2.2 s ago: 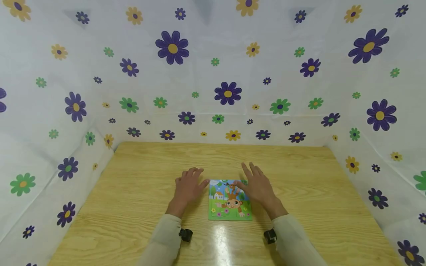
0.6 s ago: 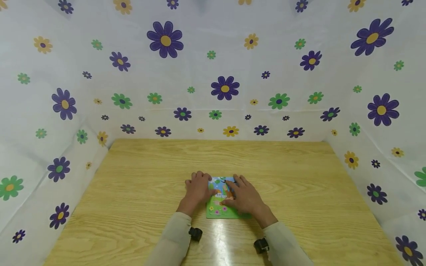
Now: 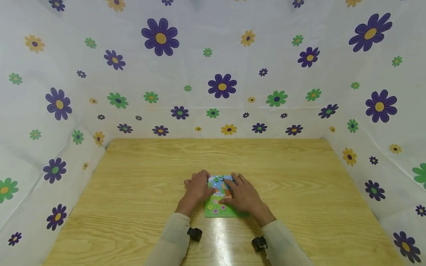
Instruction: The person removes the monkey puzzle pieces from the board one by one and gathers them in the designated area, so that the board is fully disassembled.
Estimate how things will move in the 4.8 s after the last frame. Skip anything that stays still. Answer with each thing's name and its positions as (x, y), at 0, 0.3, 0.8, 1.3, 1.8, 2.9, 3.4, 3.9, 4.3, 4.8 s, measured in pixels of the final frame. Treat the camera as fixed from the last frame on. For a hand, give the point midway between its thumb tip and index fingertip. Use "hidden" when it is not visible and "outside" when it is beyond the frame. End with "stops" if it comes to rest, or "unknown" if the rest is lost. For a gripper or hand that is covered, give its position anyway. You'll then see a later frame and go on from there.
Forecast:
puzzle piece with cloud and leaves: (214, 182) (214, 181) (204, 179) (187, 178) (174, 178) (164, 179) stops
left hand: (215, 182) (214, 180) (203, 175) (189, 173) (175, 173) (164, 174) (199, 176) (220, 183) stops

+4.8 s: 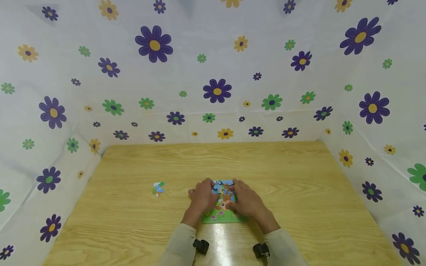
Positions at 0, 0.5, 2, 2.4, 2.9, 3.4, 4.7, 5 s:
puzzle piece with monkey tail and branch: (221, 187) (221, 186) (179, 185) (176, 186) stops
left hand: (218, 188) (221, 184) (178, 182) (174, 182) (202, 185) (225, 188) (233, 187) (232, 184)
right hand: (228, 193) (230, 191) (229, 193) (229, 193) (229, 193) (232, 190) (237, 192) (237, 192)

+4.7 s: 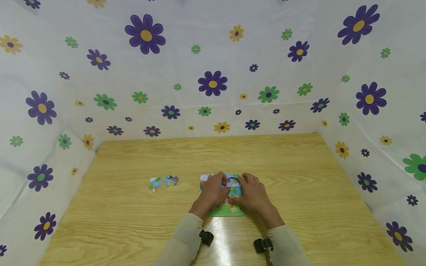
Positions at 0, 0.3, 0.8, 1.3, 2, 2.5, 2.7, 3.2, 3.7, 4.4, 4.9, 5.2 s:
puzzle piece with curved branch and sky: (232, 180) (231, 180) (213, 176) (190, 177) (187, 180) stops
puzzle piece with house and fence: (209, 194) (209, 194) (209, 194) (209, 194) (209, 194) (209, 194) (209, 194) (209, 194) (209, 196) (208, 197) (194, 196) (181, 197)
left hand: (230, 181) (229, 178) (212, 173) (190, 173) (186, 177) (194, 180) (207, 191) (209, 192) (209, 193) (209, 194) (193, 194) (181, 195)
right hand: (234, 186) (234, 186) (234, 186) (234, 186) (233, 187) (234, 187) (233, 187) (231, 189) (225, 195) stops

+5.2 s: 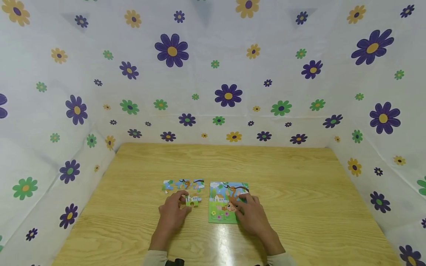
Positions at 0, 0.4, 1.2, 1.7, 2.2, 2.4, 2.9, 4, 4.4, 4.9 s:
puzzle piece with house and fence: (192, 200) (179, 201) (168, 201) stops
puzzle piece with monkey head: (228, 202) (228, 202) (228, 202) (228, 202) (228, 202) (228, 202) (228, 202) (231, 201) (223, 201) (202, 197)
left hand: (192, 198) (179, 198) (168, 198) (173, 195) (211, 198) (221, 198) (229, 197) (229, 197) (220, 196) (201, 192)

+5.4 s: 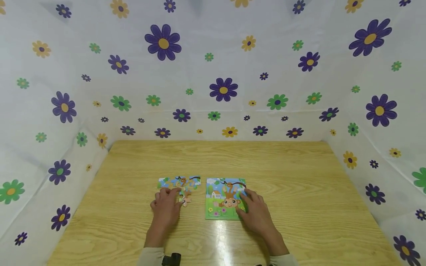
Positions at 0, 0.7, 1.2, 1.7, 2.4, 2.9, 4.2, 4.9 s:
puzzle piece with monkey eye and ear: (238, 198) (238, 198) (238, 198) (238, 198) (238, 198) (239, 196) (238, 197) (217, 197)
left hand: (184, 193) (178, 195) (188, 194) (213, 198) (233, 194) (236, 194) (235, 195) (217, 193)

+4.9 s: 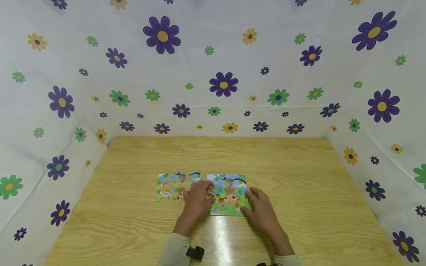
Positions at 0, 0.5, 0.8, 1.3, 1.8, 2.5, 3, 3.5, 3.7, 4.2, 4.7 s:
puzzle piece with monkey eye and ear: (217, 194) (202, 193) (199, 192) (196, 190) (197, 191) hidden hidden hidden hidden hidden (195, 188)
left hand: (216, 190) (206, 189) (201, 190) (194, 189) (198, 189) (214, 200) stops

